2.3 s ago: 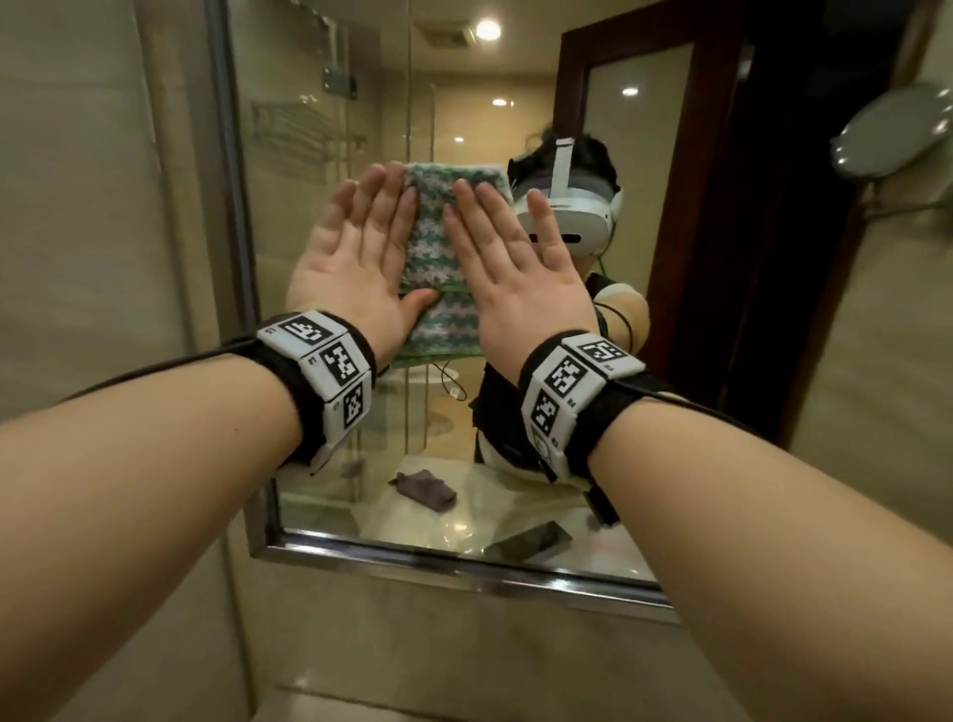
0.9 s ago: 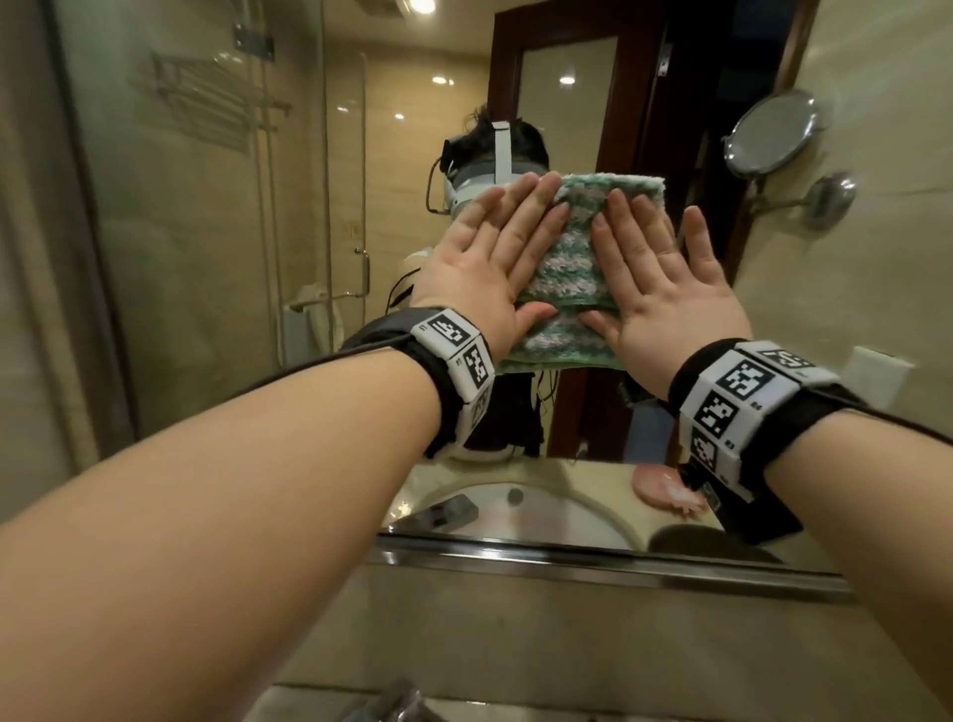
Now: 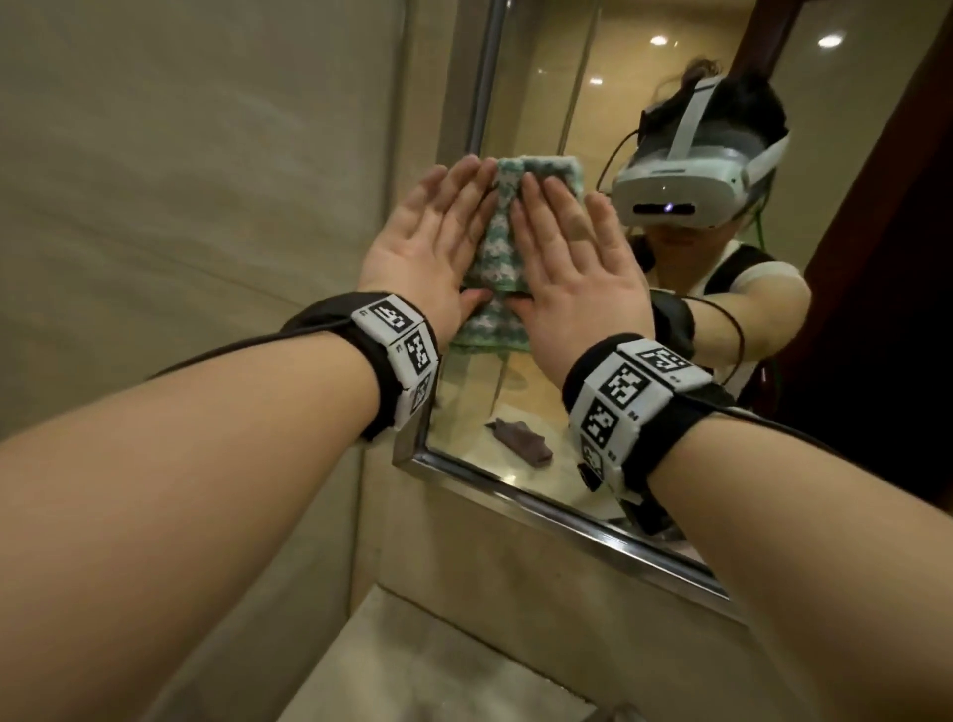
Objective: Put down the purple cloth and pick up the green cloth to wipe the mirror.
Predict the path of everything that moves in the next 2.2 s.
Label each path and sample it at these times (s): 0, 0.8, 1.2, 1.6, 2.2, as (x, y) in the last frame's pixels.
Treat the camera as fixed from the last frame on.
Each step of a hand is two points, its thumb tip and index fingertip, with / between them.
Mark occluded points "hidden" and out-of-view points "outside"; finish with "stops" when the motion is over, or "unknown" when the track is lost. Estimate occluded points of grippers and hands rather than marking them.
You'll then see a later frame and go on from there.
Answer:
green and white zigzag cloth: (502, 250) (798, 336) outside outside (724, 378)
left hand: (502, 272)/(482, 165) (792, 353)/(810, 228) outside outside (702, 391)/(726, 295)
right hand: (498, 285)/(510, 187) (804, 387)/(837, 283) outside outside (726, 428)/(763, 333)

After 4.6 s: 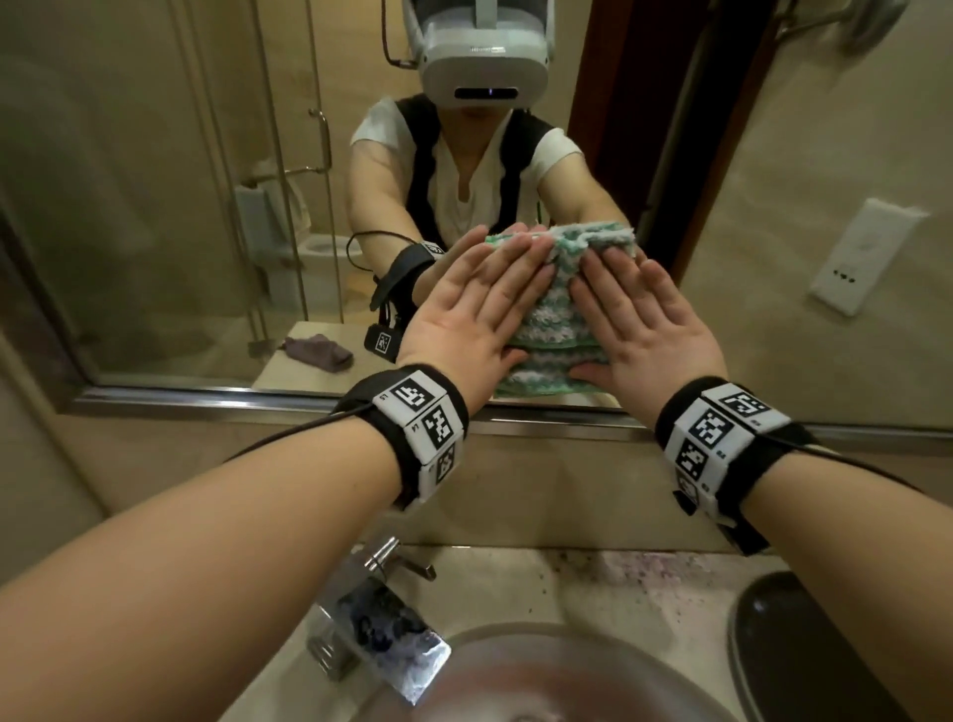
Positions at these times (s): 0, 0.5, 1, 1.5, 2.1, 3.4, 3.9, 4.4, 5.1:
green and white zigzag cloth: (555, 308) (248, 319) (117, 362) (148, 372) (243, 392) (538, 408) (760, 421) (913, 429) (927, 408)
left hand: (535, 333)/(533, 233) (246, 343)/(162, 251) (129, 412)/(79, 339) (140, 403)/(134, 399) (208, 443)/(203, 438) (517, 411)/(511, 401) (709, 488)/(718, 439) (903, 471)/(928, 414) (889, 427)/(940, 391)
right hand: (570, 361)/(574, 268) (320, 369)/(269, 273) (160, 379)/(84, 328) (169, 413)/(176, 405) (281, 404)/(255, 389) (576, 416)/(538, 408) (806, 435)/(766, 430) (946, 457)/(905, 418) outside/(922, 389)

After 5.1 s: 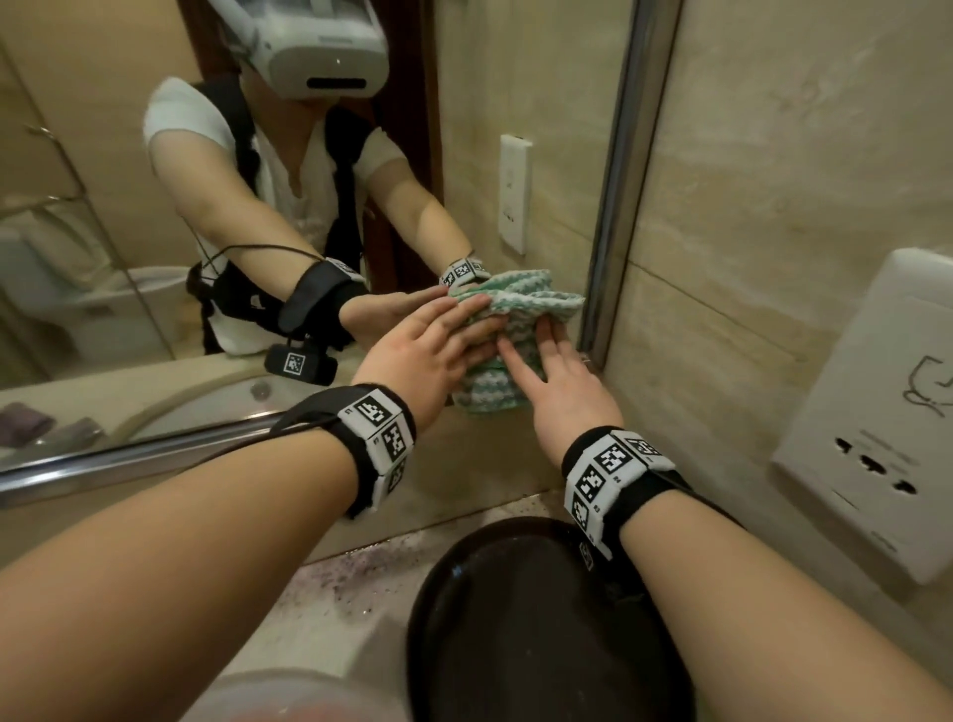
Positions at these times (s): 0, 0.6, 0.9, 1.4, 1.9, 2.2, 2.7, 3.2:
green and white zigzag cloth: (502, 342) (289, 345) (137, 339) (114, 339) (391, 273) (541, 224) (543, 223) (313, 200)
left hand: (466, 372)/(505, 323) (220, 382)/(275, 332) (68, 391)/(120, 322) (73, 413)/(99, 327) (354, 325)/(375, 244) (513, 281)/(531, 222) (491, 260)/(517, 221) (234, 254)/(290, 194)
right hand: (543, 393)/(500, 323) (354, 383)/(301, 334) (244, 394)/(172, 348) (243, 394)/(151, 345) (442, 314)/(425, 268) (566, 262)/(569, 221) (578, 266)/(558, 229) (387, 280)/(339, 201)

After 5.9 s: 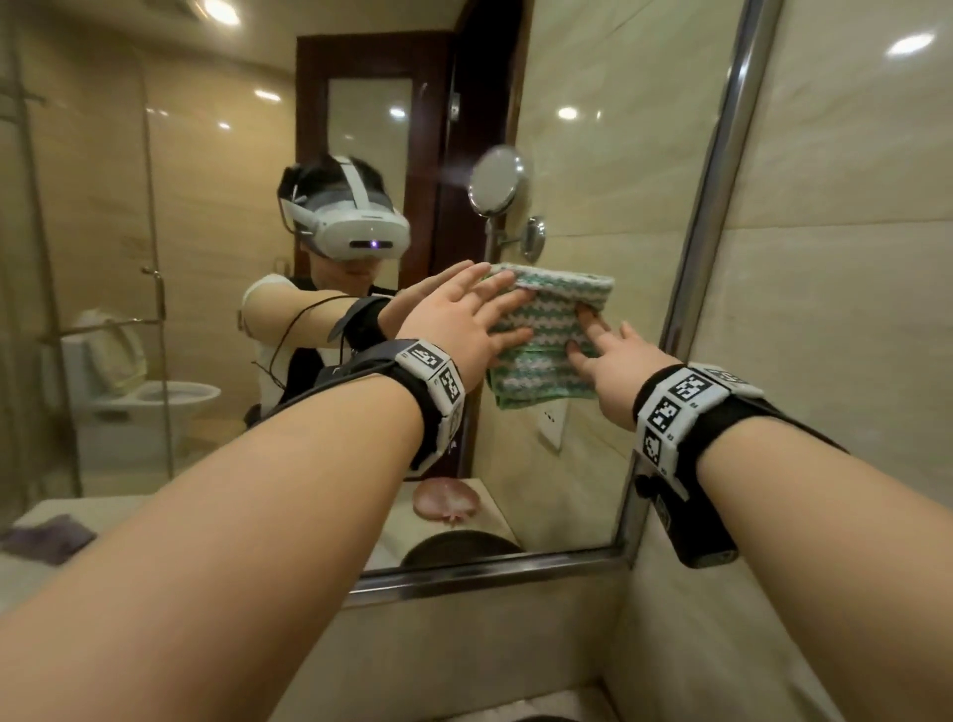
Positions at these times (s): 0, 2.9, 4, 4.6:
green and white zigzag cloth: (545, 335) (584, 255) (125, 71) (270, 91)
left hand: (494, 348)/(520, 313) (545, 293)/(580, 248) (99, 132)/(121, 47) (246, 140)/(274, 70)
right hand: (601, 377)/(560, 342) (615, 309)/(594, 234) (173, 178)/(139, 34) (295, 193)/(286, 63)

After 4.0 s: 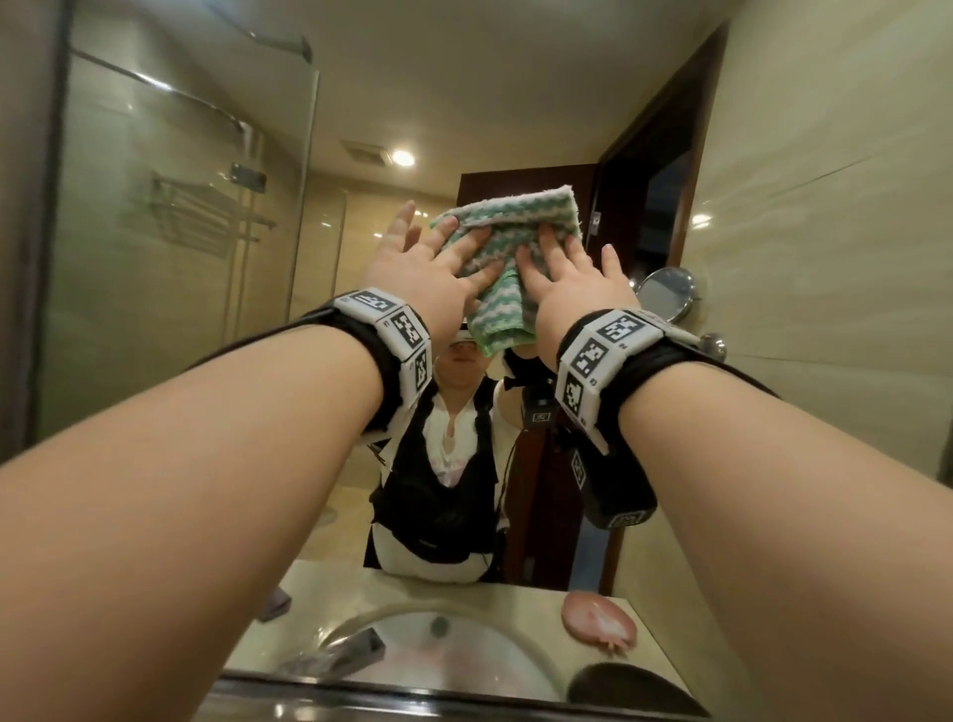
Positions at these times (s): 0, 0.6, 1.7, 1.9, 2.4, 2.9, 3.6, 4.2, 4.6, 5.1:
green and white zigzag cloth: (508, 263) (602, 272) outside outside outside (945, 345) outside outside hidden hidden
left hand: (487, 305)/(506, 247) (586, 310)/(605, 257) outside outside outside (885, 328)/(867, 321) outside (883, 343)/outside outside unknown
right hand: (522, 334)/(517, 237) (598, 343)/(607, 249) (930, 386)/outside (934, 383)/outside (941, 387)/outside outside outside outside unknown

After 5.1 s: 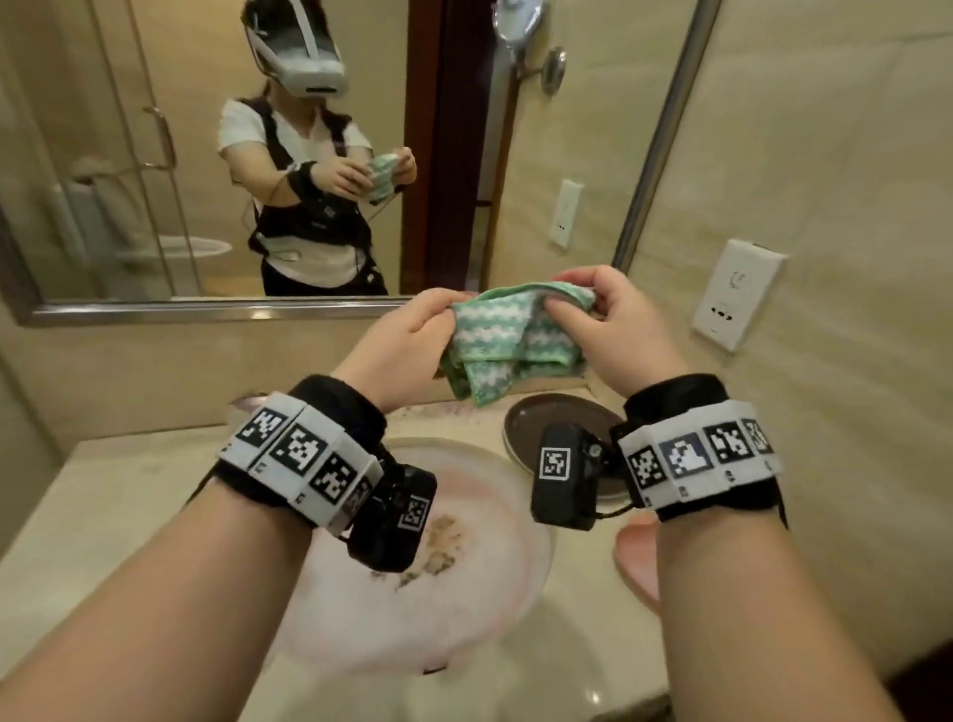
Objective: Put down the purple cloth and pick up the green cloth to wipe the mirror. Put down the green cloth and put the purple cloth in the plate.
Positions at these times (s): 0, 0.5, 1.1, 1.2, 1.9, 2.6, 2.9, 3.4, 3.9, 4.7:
green and white zigzag cloth: (511, 336) (542, 418) (565, 407) (562, 411) (554, 422) stops
purple cloth: hidden hidden hidden hidden hidden outside outside (75, 715) (89, 701) (447, 462)
left hand: (450, 301)/(482, 304) (516, 412)/(517, 390) (544, 401)/(551, 399) (545, 405)/(550, 404) (543, 407)/(538, 407) (443, 381)/(433, 368) (279, 439)/(274, 425) outside outside (443, 441)/(440, 441)
right hand: (542, 298)/(549, 282) (570, 408)/(583, 384) (581, 399)/(581, 390) (578, 402)/(578, 394) (568, 409)/(569, 409) (474, 386)/(474, 375) (332, 439)/(330, 428) (116, 621)/(127, 598) (128, 631)/(138, 597) (466, 444)/(471, 442)

